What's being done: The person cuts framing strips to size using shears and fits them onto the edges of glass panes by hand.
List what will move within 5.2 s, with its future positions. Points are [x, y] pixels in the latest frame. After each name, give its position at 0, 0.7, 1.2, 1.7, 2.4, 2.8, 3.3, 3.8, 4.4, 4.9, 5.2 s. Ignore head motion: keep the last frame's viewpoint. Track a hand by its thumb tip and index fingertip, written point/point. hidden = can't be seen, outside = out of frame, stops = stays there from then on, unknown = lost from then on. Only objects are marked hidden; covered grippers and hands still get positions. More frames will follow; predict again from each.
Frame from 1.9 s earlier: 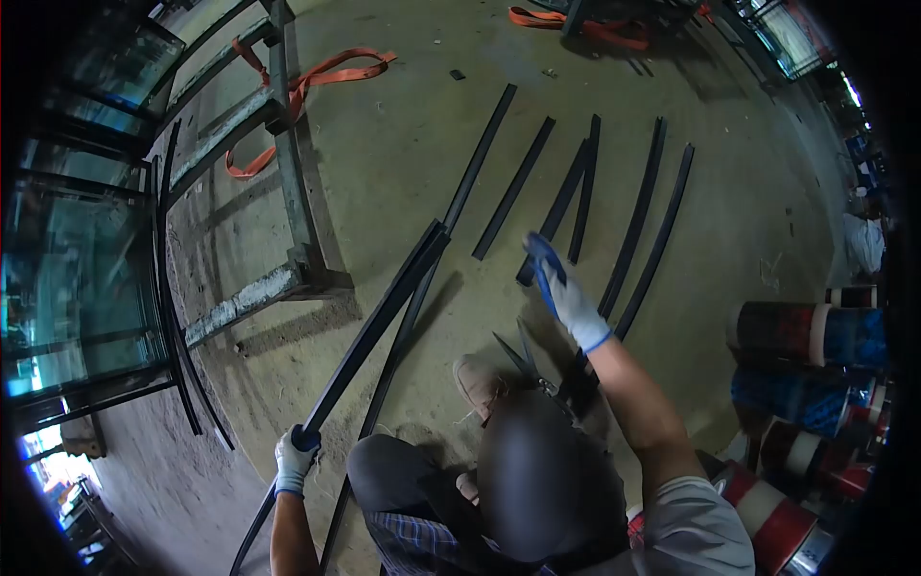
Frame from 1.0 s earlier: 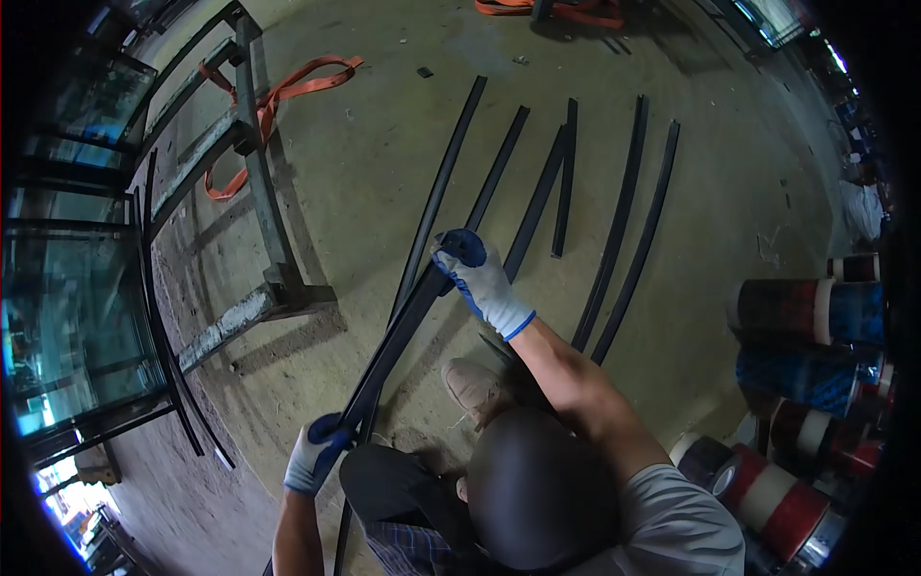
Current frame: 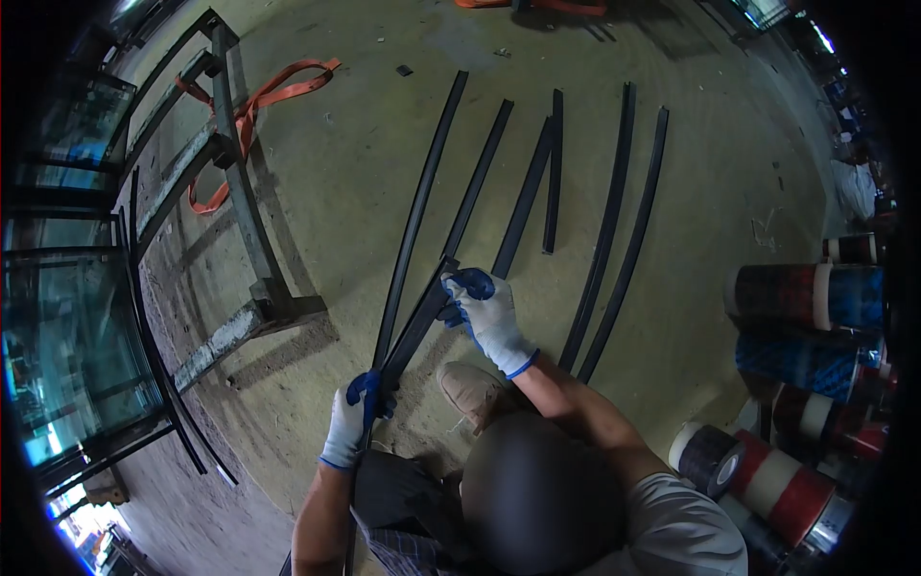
long black framing strip: [386, 374] [388, 377] [385, 379] [387, 380] [404, 319] [393, 291] [419, 290] [414, 299] [405, 309] stops
short black framing strip: [554, 173] [554, 173] [554, 173] [554, 173] [555, 153] [555, 199] [489, 220] [478, 218] [475, 219] [531, 212] [540, 228]
left hand: [373, 375]/[389, 384] [375, 381]/[388, 389] [375, 382]/[386, 390] [398, 389]/[392, 389] [378, 384]/[379, 392] [374, 342]/[378, 356] [398, 340]/[402, 345] [402, 341]/[405, 345] [402, 341]/[398, 349] [392, 338]/[394, 344] [392, 341]/[395, 345]
right hand: [449, 285]/[446, 284] [456, 279]/[452, 282] [456, 271]/[454, 275] [455, 274]/[452, 272] [537, 207]/[559, 207] [539, 250]/[545, 256] [438, 299]/[442, 303] [423, 304]/[430, 307] [422, 304]/[421, 299] [497, 265]/[493, 268] [529, 392]/[538, 376]

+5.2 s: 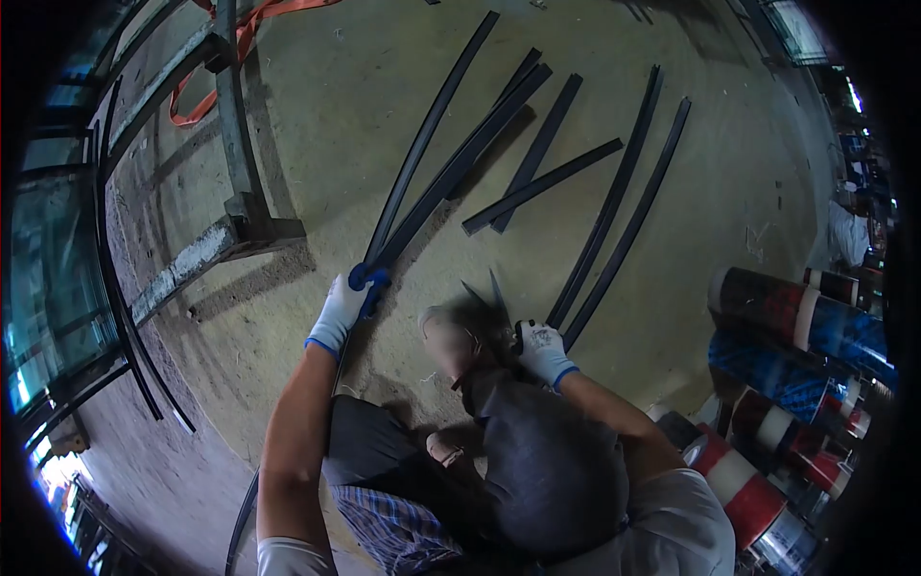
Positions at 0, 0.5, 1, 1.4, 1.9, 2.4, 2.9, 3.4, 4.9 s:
long black framing strip: [396, 245] [401, 250] [409, 249] [411, 261] [437, 262] [426, 253] [328, 404] [198, 517] [198, 517]
metal shears: [498, 317] [457, 287] [430, 286] [438, 293] [435, 301] [438, 290] [526, 326] hidden hidden
left hand: [378, 276]/[380, 282] [387, 277]/[388, 284] [391, 282]/[392, 279] [408, 292]/[396, 286] [416, 310]/[400, 300] [419, 296]/[412, 290] [367, 337]/[362, 328] [399, 493]/[367, 456] unknown
right hand: [514, 349]/[524, 333] [484, 321]/[485, 302] [455, 312]/[456, 302] [452, 311]/[455, 296] [449, 327]/[452, 306] [465, 324]/[468, 319] [527, 375]/[531, 360] [681, 456]/[682, 440] unknown

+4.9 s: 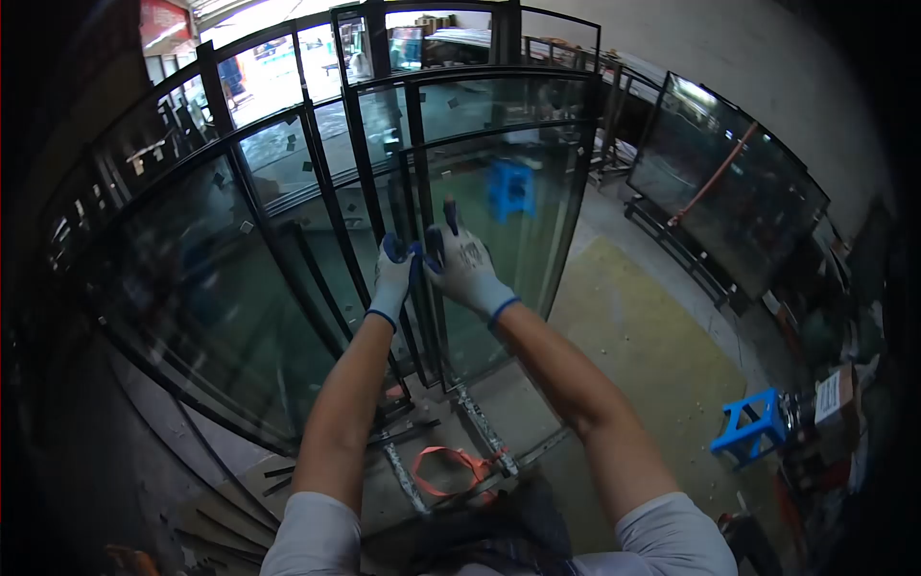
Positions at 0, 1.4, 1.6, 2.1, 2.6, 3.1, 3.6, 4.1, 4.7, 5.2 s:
black-edged glass pane: [501, 252] [516, 264] [491, 328] hidden hidden hidden hidden hidden hidden hidden
left hand: [409, 249]/[390, 233] [465, 368]/[453, 359] [462, 473]/[455, 473] unknown
right hand: [426, 257]/[436, 233] [603, 248]/[589, 251] [581, 272]/[564, 279] outside unknown

